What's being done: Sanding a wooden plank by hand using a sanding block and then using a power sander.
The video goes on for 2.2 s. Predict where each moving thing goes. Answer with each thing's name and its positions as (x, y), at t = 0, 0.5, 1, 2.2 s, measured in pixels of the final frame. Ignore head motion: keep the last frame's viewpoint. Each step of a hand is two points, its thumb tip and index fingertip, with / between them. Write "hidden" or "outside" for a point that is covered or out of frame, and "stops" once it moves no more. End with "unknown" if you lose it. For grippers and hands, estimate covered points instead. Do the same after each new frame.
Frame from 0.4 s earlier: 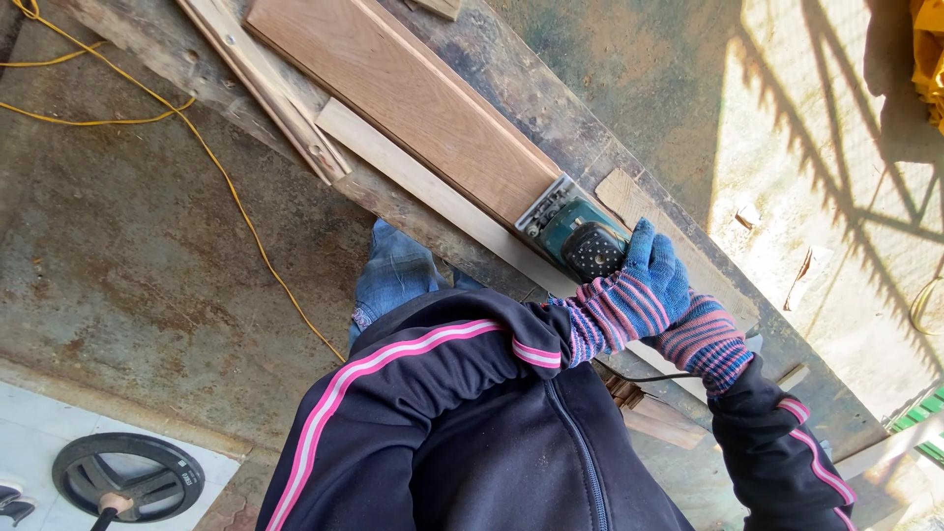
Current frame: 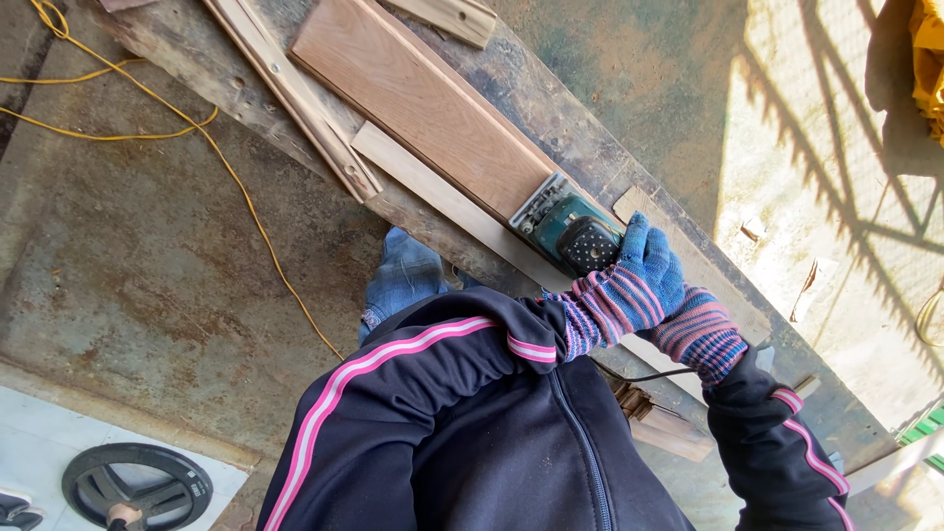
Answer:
teal power sander: (572, 233) (536, 203) (490, 171) (370, 67)
left hand: (668, 294)/(671, 263) (629, 266)/(635, 236) (582, 227)/(586, 200) (468, 122)/(471, 88)
right hand: (634, 325)/(646, 304) (594, 299)/(611, 279) (557, 270)/(572, 249) (444, 170)/(472, 157)

